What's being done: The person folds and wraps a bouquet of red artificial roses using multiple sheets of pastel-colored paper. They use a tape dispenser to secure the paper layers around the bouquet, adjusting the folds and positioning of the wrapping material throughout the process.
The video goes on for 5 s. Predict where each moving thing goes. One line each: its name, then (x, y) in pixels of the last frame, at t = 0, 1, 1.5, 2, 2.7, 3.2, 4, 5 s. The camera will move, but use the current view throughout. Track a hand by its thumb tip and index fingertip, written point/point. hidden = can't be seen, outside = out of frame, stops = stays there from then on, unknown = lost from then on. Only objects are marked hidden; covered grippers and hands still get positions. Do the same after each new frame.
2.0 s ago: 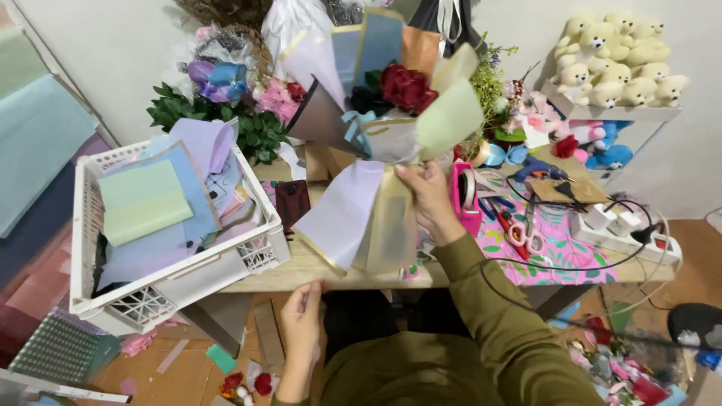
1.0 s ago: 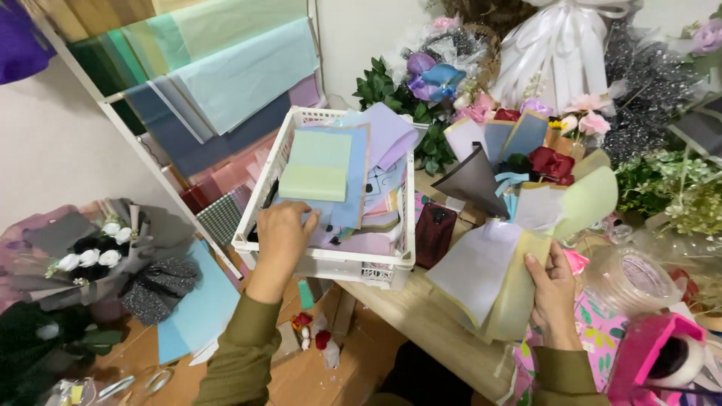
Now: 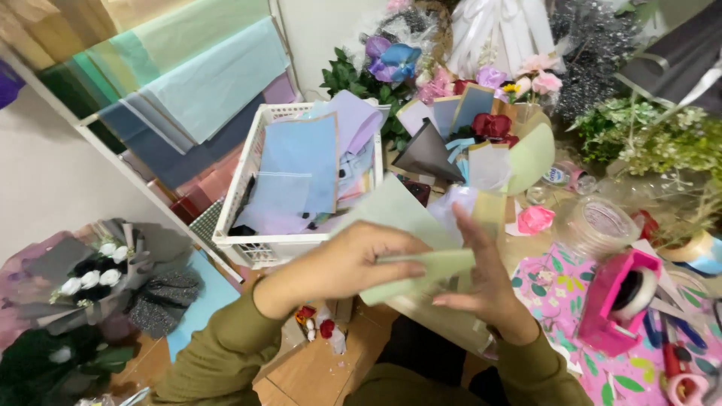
light green paper sheet: (408, 248) (516, 241) (503, 242) (508, 245) (550, 349) (548, 343) (512, 252) (539, 359)
left hand: (424, 266)/(440, 259) (513, 229)/(510, 203) (495, 209)/(493, 191) (504, 216)/(506, 195) (527, 310)/(533, 286) (525, 291)/(526, 277) (497, 211)/(483, 189) (548, 303)/(549, 279)
right hand: (430, 305)/(468, 213) (549, 209)/(555, 203) (535, 207)/(547, 199) (535, 213)/(546, 181) (587, 342)/(576, 309) (596, 313)/(582, 305) (542, 210)/(538, 199) (579, 315)/(565, 305)

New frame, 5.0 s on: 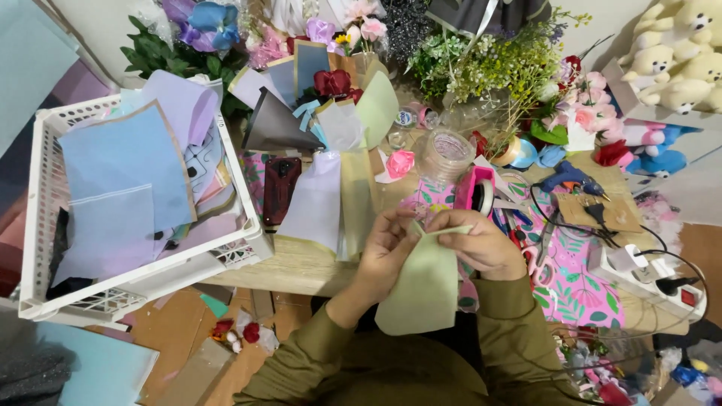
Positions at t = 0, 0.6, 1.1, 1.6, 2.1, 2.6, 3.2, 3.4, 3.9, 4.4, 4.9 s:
light green paper sheet: (422, 284) (425, 259) (418, 263) (434, 265) (416, 255) (426, 252) (391, 220) (393, 215) (382, 208) (380, 222) (402, 250)
left hand: (416, 236)/(412, 215) (397, 222)/(400, 216) (396, 214)/(401, 211) (400, 227)/(402, 224) (396, 212)/(398, 217) (397, 224)/(383, 206) (365, 191)/(360, 163) (353, 178)/(344, 153) (355, 185)/(344, 162) (409, 269)/(335, 180) (386, 241)/(375, 209)
right hand: (440, 237)/(428, 232) (412, 220)/(414, 198) (412, 205)/(401, 199) (405, 208)/(399, 203) (414, 208)/(402, 185) (409, 201)/(408, 196) (369, 173)/(368, 167) (375, 163)/(375, 157) (367, 161)/(372, 147) (421, 230)/(376, 202) (409, 219)/(427, 178)

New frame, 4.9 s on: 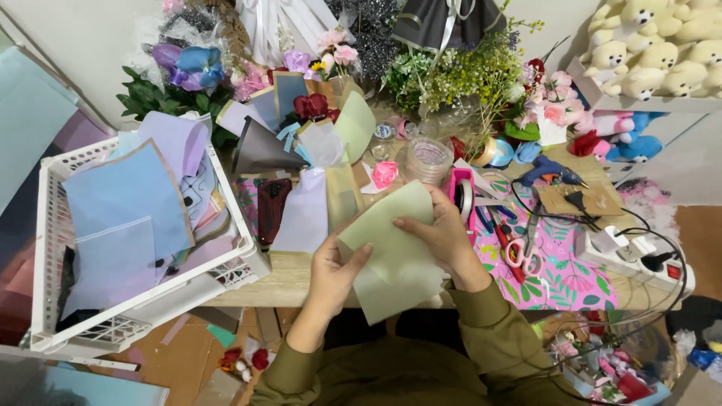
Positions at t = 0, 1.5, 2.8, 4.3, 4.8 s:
light green paper sheet: (391, 254) (372, 225) (384, 243) (394, 243) (368, 193)
left hand: (375, 246)/(362, 217) (421, 277)/(396, 227) (396, 254)/(374, 207) (370, 192)/(384, 191) (357, 155)/(351, 145)
right hand: (395, 223)/(408, 184) (403, 245)/(402, 221) (397, 259)/(384, 253) (380, 195)/(382, 191) (360, 145)/(363, 139)

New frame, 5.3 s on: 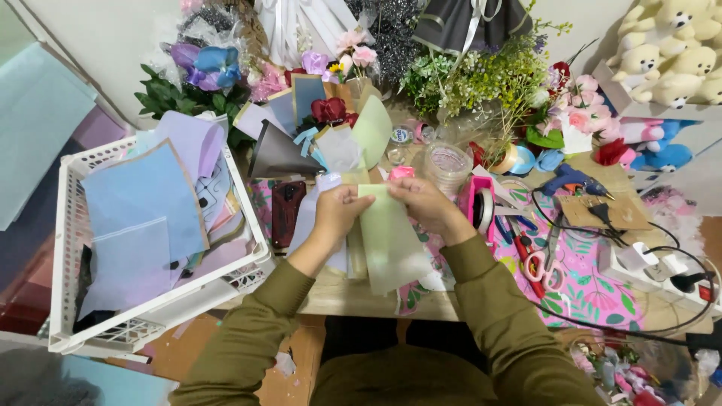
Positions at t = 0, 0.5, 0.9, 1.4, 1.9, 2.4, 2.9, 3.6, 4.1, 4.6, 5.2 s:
red rose bouquet in pastel paper: (331, 156) (331, 156) (331, 156) (331, 159) (348, 183) (371, 274) (430, 353) (476, 324) (602, 330) (638, 335) (558, 298)
light green paper sheet: (391, 239) (398, 240) (394, 223) (387, 221) (413, 263) (445, 347) outside (474, 369) (564, 400) outside (530, 372)
pink tape dispenser: (481, 208) (481, 208) (481, 208) (481, 208) (481, 208) (481, 208) (481, 208) (481, 208) (481, 208) (485, 225) (415, 217)
left hand: (376, 198)/(370, 193) (375, 200)/(370, 196) (337, 194)/(320, 197) (348, 178)/(322, 186) (383, 216)/(347, 193) (404, 305)/(363, 271) (452, 399)/(411, 324) (455, 376)/(406, 313) (453, 303)/(444, 273) (493, 266)/(485, 251) (429, 252)/(419, 238)
right hand: (390, 191)/(388, 191) (389, 197)/(386, 188) (375, 179)/(384, 166) (363, 181)/(374, 167) (389, 210)/(406, 190) (412, 285)/(431, 254) (440, 334)/(441, 314) (485, 309)/(486, 298) (588, 348)/(590, 354) (606, 350)/(607, 363) (539, 318)/(534, 321)

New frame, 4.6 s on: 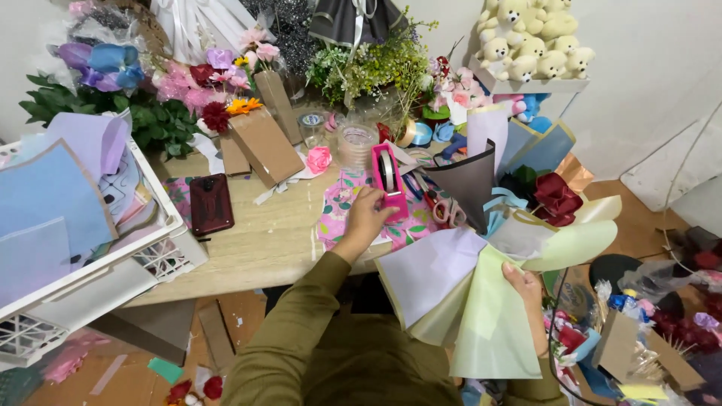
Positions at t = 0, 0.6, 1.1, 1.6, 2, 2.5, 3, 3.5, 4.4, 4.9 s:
red rose bouquet in pastel paper: (508, 235) (445, 217) (402, 224) (378, 227) (371, 227) (369, 229) (369, 228) (357, 231) stops
light green paper sheet: (496, 316) (442, 296) (385, 291) (355, 288) (337, 287) (338, 284) (334, 283) (329, 282) stops
pink tape dispenser: (388, 180) (326, 183) stops
left hand: (398, 213)/(390, 200) (344, 212)/(333, 201) (317, 229)/(319, 227) (376, 255)/(363, 254) (359, 253)/(355, 243) (356, 259)/(355, 241) (354, 262)/(354, 243) (349, 263)/(351, 244) stops
right hand: (495, 262)/(500, 274) (440, 246)/(439, 253) (405, 255)/(406, 268) (372, 253)/(360, 259) (365, 243)/(355, 245) (370, 254)/(364, 266) (374, 249)/(376, 254) (331, 199)/(340, 203) (328, 204)/(339, 200) (334, 202)/(343, 204)

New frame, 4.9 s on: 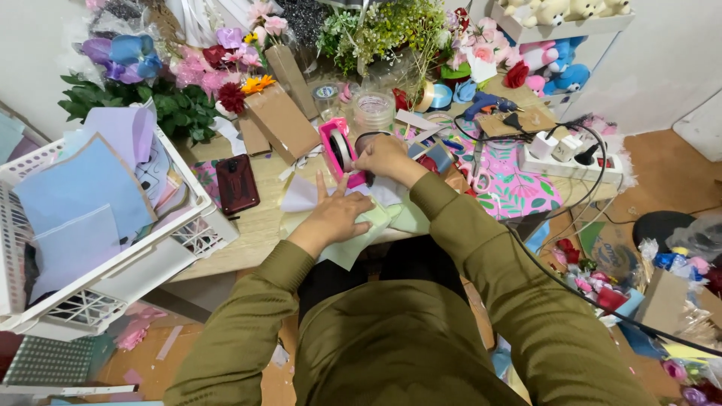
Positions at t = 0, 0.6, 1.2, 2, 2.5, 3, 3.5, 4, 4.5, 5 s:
red rose bouquet in pastel paper: (380, 192) (383, 185) (388, 189) (387, 190) (384, 191) (386, 188) (386, 182) stops
light green paper sheet: (352, 241) (353, 241) (353, 240) (352, 239) (356, 247) (356, 246) (349, 235) (351, 237) (354, 236) (350, 220)
left hand: (370, 226)/(372, 208) (371, 225)/(373, 207) (371, 226)/(376, 208) (370, 228)/(373, 209) (388, 224)/(371, 209) (391, 223)/(374, 205) (392, 215)/(375, 198) (390, 213)/(373, 198) (393, 203)/(379, 198) (347, 171)/(348, 164)
right hand: (352, 166)/(361, 168) (389, 198)/(389, 197) (400, 238)/(403, 241) (392, 237)/(392, 241) (387, 226)/(388, 236) (390, 226)/(390, 235) (387, 235)/(389, 220) (384, 213)/(379, 211) (382, 193)/(383, 209) (380, 200)/(387, 212)

